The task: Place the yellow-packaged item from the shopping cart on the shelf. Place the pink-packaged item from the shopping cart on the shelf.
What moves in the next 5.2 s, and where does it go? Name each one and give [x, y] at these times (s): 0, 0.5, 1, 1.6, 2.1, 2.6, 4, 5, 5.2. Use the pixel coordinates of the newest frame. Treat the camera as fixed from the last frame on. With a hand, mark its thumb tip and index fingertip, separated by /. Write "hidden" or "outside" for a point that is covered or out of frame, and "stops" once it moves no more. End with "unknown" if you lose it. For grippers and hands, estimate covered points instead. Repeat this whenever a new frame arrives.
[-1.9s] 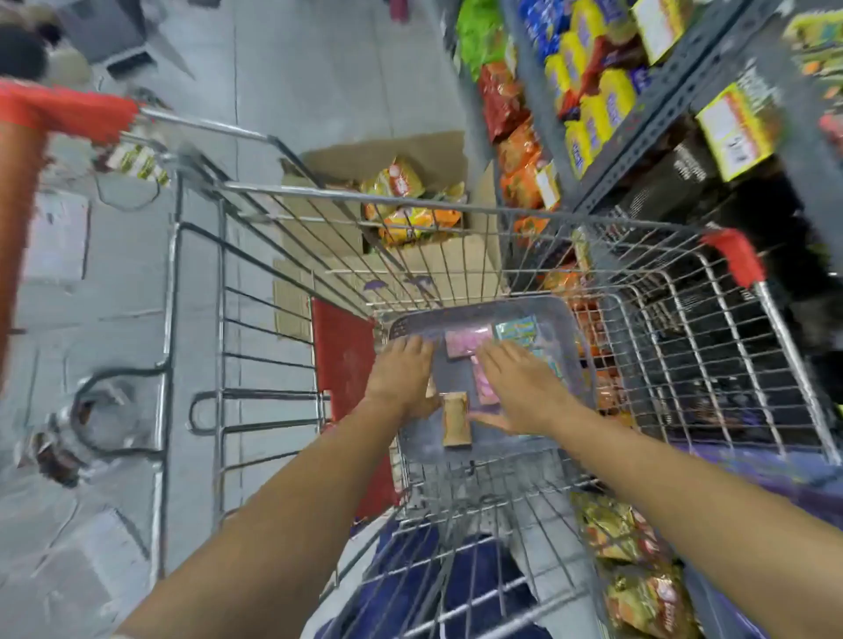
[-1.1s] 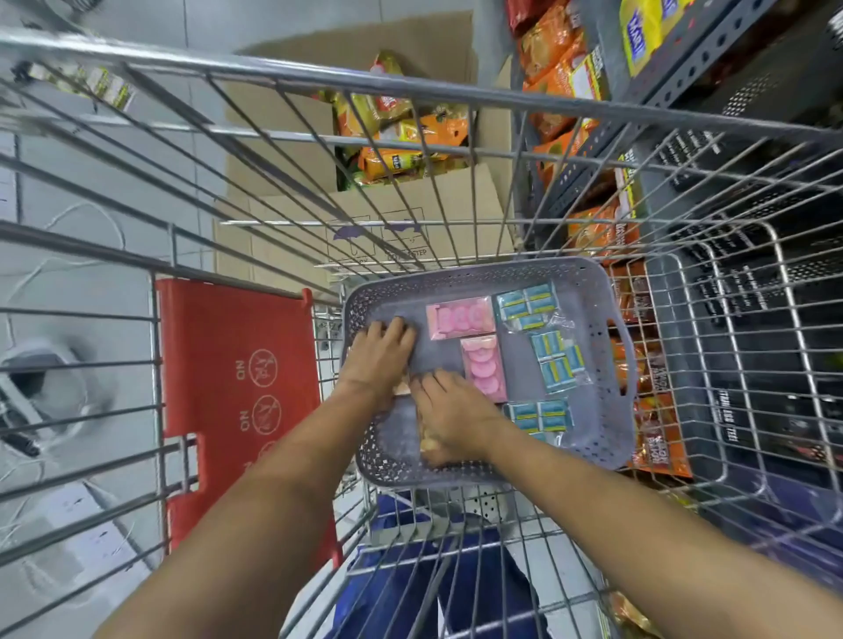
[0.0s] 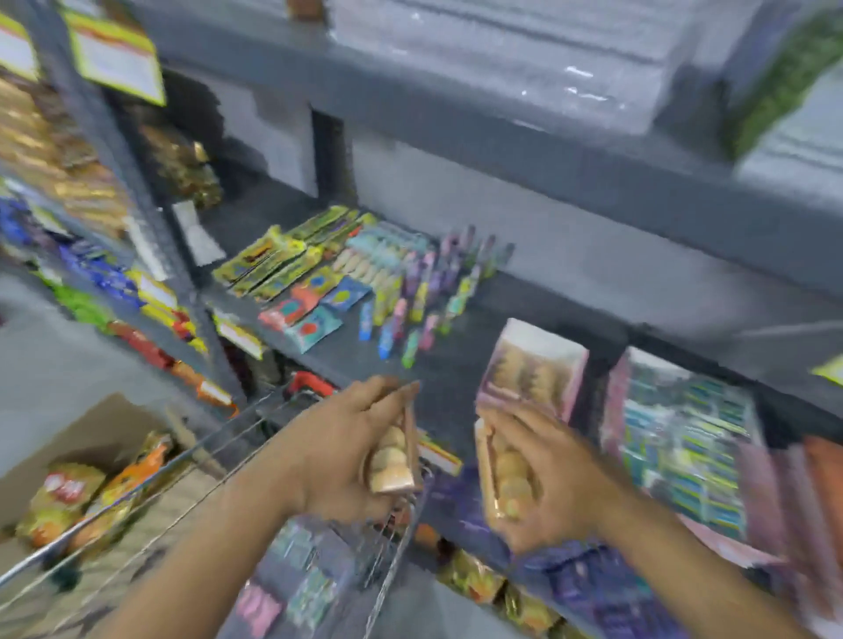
yellow eraser pack: [393, 458] [519, 366] [519, 368] hidden hidden hidden hidden hidden hidden
yellow eraser pack: [506, 477] [564, 383] [552, 379] hidden hidden hidden hidden hidden hidden
pink eraser pack: [220, 582] [220, 582] [220, 582] [220, 582] [220, 582] hidden [239, 568] [521, 361] [520, 359]
pink eraser pack: [257, 609] [257, 609] [257, 609] [257, 609] [257, 609] [250, 609] [297, 545] [556, 371] [555, 371]
left hand: [407, 498]/[429, 378] [508, 406]/[544, 332] [511, 387]/[537, 344] [419, 407]/[415, 358] [194, 627]/[172, 594] [207, 597]/[239, 548] [252, 599]/[231, 504] [534, 398]/[547, 329] [532, 385]/[550, 327]
right hand: [502, 524]/[487, 406] [541, 417]/[556, 341] [536, 394]/[554, 348] [442, 392]/[450, 344] [232, 615]/[221, 568] [276, 621]/[244, 607] [309, 588]/[279, 537] [548, 403]/[563, 340] [547, 397]/[559, 336]

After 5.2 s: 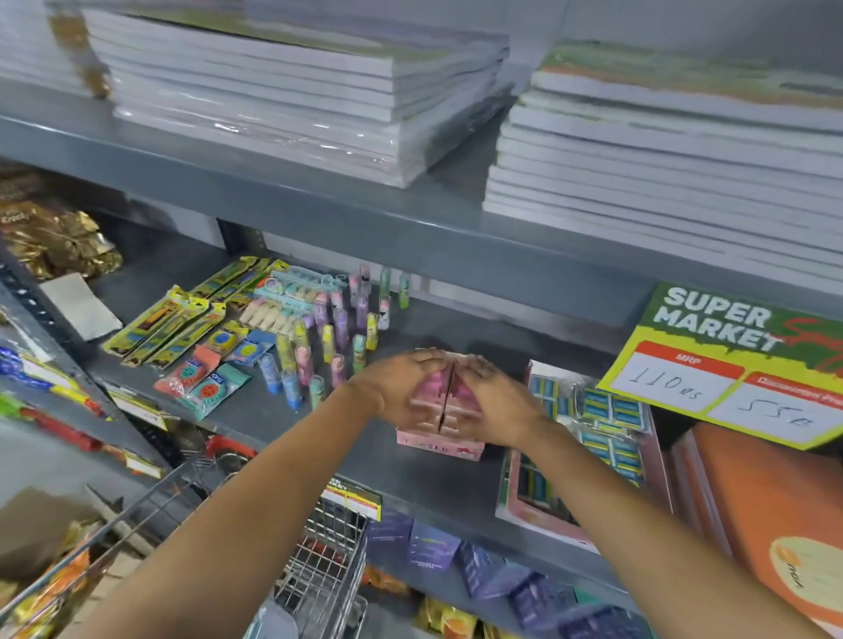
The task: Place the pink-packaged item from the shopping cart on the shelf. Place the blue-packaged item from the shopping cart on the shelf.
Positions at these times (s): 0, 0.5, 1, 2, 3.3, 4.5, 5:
blue eraser pack: outside outside outside outside [387, 524] [558, 469] [550, 475]
blue eraser pack: outside outside outside outside [493, 542] [612, 454] [617, 448]
left hand: [437, 415]/[450, 354] [428, 424]/[426, 349] [167, 588]/[137, 530] outside/[191, 609] [415, 583]/[377, 489] [565, 511]/[582, 423] [551, 501]/[557, 443]
right hand: [452, 425]/[458, 361] [431, 424]/[439, 355] [187, 577]/[181, 509] outside [501, 610]/[457, 480] [633, 470]/[582, 462] [616, 478]/[578, 443]

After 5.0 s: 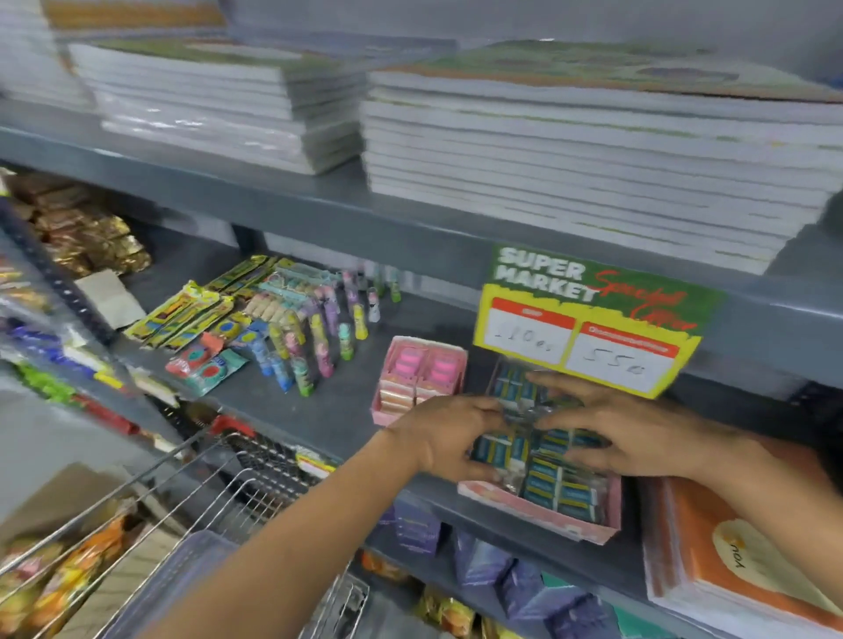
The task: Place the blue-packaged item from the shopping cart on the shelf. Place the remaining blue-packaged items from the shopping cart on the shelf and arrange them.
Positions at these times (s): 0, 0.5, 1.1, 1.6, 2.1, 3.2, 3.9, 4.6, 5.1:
blue eraser pack: [246, 595] [246, 595] [232, 603] [243, 614] [219, 535] [562, 441] [540, 473] stops
left hand: [496, 473]/[509, 421] [194, 544]/[173, 504] outside outside [153, 528]/[154, 506] [483, 437]/[483, 401] [481, 437]/[483, 403] [373, 391]/[380, 371] [375, 394]/[382, 367]
right hand: [555, 452]/[524, 420] [201, 517]/[192, 459] [225, 597]/[193, 584] [228, 619]/[213, 596] [185, 578]/[217, 504] [524, 445]/[588, 450] [565, 450]/[614, 429] [448, 357]/[457, 351] [458, 365]/[460, 366]

